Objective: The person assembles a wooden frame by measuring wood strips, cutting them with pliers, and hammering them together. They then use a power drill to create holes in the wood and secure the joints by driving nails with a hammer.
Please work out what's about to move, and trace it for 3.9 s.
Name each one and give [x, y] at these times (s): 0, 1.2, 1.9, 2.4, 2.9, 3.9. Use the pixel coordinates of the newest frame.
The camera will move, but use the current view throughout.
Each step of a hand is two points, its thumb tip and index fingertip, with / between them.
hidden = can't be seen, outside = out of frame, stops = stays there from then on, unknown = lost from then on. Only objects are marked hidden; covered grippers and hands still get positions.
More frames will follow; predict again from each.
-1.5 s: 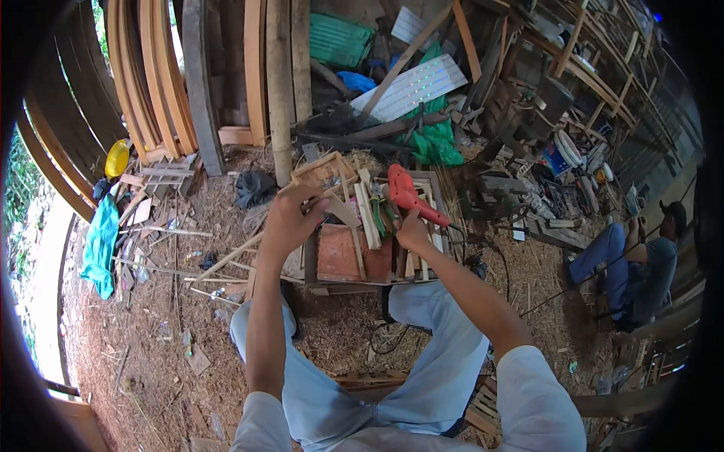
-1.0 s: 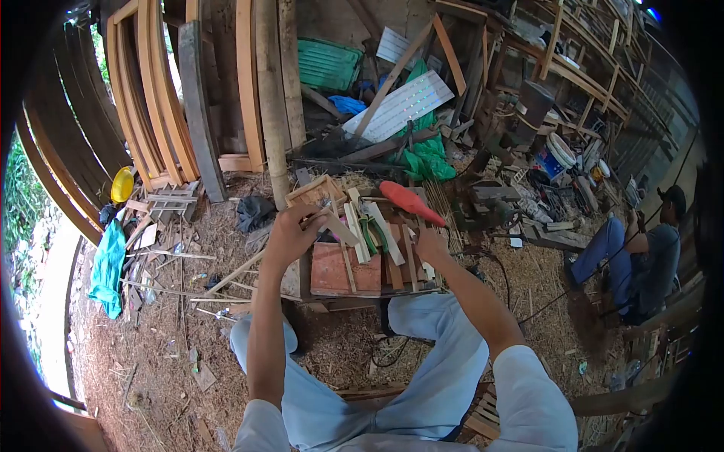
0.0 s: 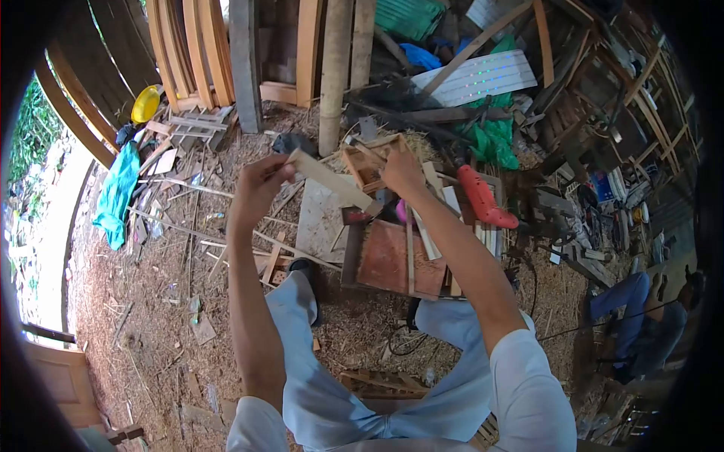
wooden-handled hammer: hidden [388, 135] [438, 148] [425, 149] [412, 154] [437, 158]
flat wood slat with thin stick attached: [334, 183] [379, 201] [408, 219] stops
left hand: [290, 165]/[293, 159] [363, 185]/[357, 166] [403, 199]/[402, 189] [399, 198]/[401, 187] [406, 193]/[402, 183] [398, 195]/[402, 187]
right hand: [378, 166]/[391, 162] [386, 153]/[393, 148] [427, 186]/[434, 180] [425, 180]/[441, 185] [422, 182]/[440, 181] [430, 199]/[441, 195]

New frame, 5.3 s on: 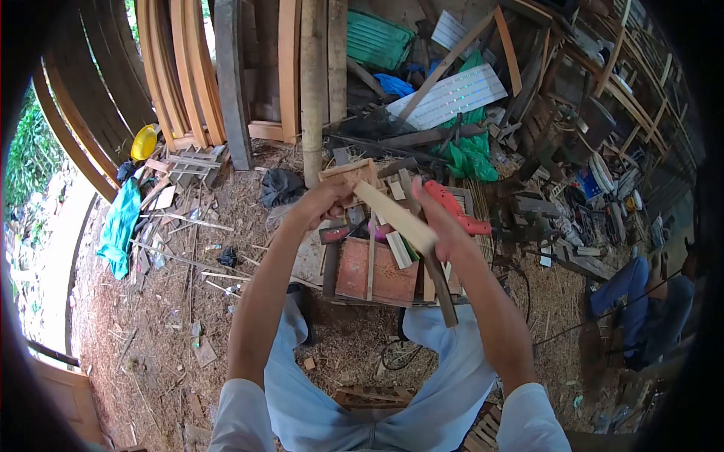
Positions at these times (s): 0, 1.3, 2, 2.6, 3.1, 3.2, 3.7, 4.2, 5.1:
wooden-handled hammer: [434, 269] [387, 201] [383, 205] [382, 199] [424, 230] [424, 229] [438, 244] [438, 265] [438, 265]
flat wood slat with thin stick attached: [394, 216] [349, 207] [360, 224] [384, 256] [413, 251] [414, 249] [369, 223] [339, 186] [339, 179]
left hand: [354, 177]/[355, 189] [336, 185]/[334, 179] [337, 196]/[338, 194] [334, 186]/[334, 186] [349, 173]/[346, 167] [363, 178]/[360, 170] [328, 197]/[327, 191] [281, 182]/[290, 178] [281, 181]/[294, 180]
right hand: [415, 175]/[390, 203] [363, 203]/[369, 186] [359, 216]/[362, 205] [366, 211]/[370, 210] [401, 210]/[405, 215] [401, 208]/[404, 213] [431, 223]/[434, 212] [429, 225]/[433, 212] [400, 180]/[390, 180]

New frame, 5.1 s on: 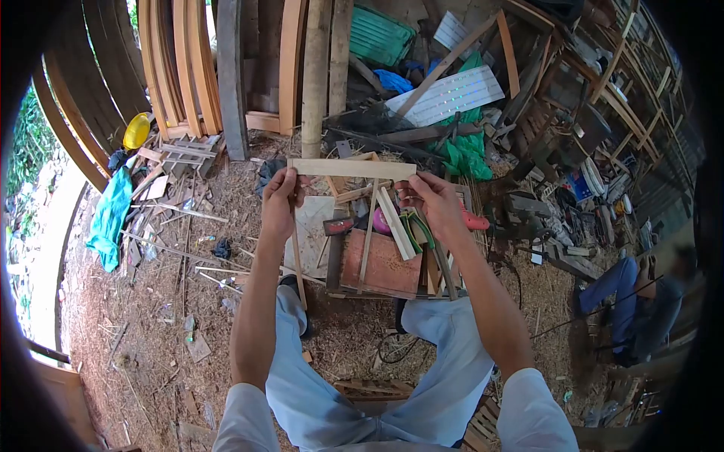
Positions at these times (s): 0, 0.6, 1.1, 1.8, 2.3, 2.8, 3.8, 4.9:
flat wood slat with thin stick attached: [352, 169] [308, 179] [246, 173] [330, 215] [335, 232] [339, 234] stops
thin wooden stick: [369, 231] [370, 228] [387, 151] [389, 184] [401, 200] [406, 208] [415, 214] [417, 220]
left hand: [291, 170]/[303, 170] [315, 183]/[305, 175] [237, 152]/[251, 142] [334, 191]/[338, 186] [343, 205]/[340, 191] [343, 206]/[343, 196] [328, 211]/[331, 204] [338, 220]/[333, 206]
right hand: [413, 174]/[402, 172] [360, 227]/[381, 228] [410, 189]/[407, 181] [426, 201]/[425, 194] [431, 203]/[423, 191] [403, 213]/[395, 188] [388, 220]/[368, 203] [385, 221]/[361, 206]

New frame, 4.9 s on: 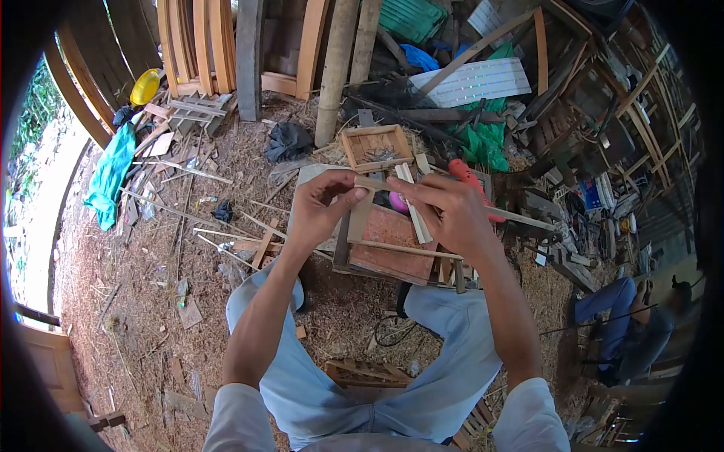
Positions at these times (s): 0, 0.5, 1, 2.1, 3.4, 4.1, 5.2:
thin wooden stick: [455, 203] [454, 205] [455, 201] [544, 177] [456, 202] [459, 203] [477, 209]
left hand: [362, 192]/[356, 176] [360, 191]/[359, 176] [361, 191]/[359, 173] [349, 173]/[342, 150] [359, 188]/[361, 175] [353, 185]/[352, 177] [368, 177]/[368, 166]
right hand: [415, 200]/[393, 179] [413, 203]/[391, 180] [417, 201]/[396, 178] [625, 164]/[617, 144] [378, 183]/[372, 168] [379, 189]/[372, 174] [400, 190]/[399, 168]

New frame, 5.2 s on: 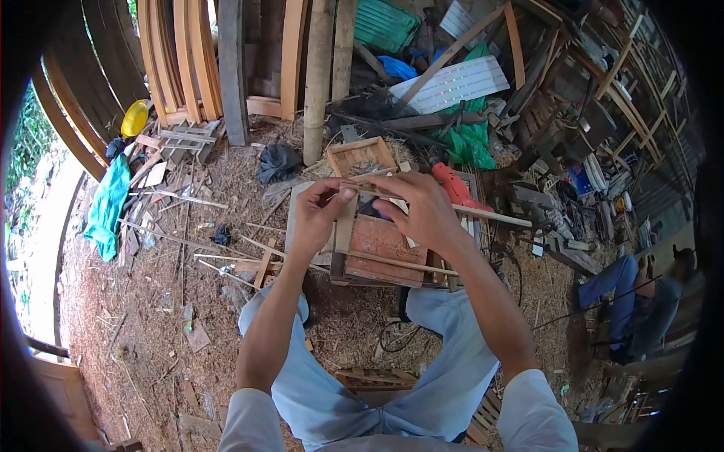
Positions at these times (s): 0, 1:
thin wooden stick: [455, 208] [413, 178]
left hand: [351, 190]/[351, 180] [338, 176]/[345, 170]
right hand: [381, 198]/[378, 178] [422, 191]/[421, 173]

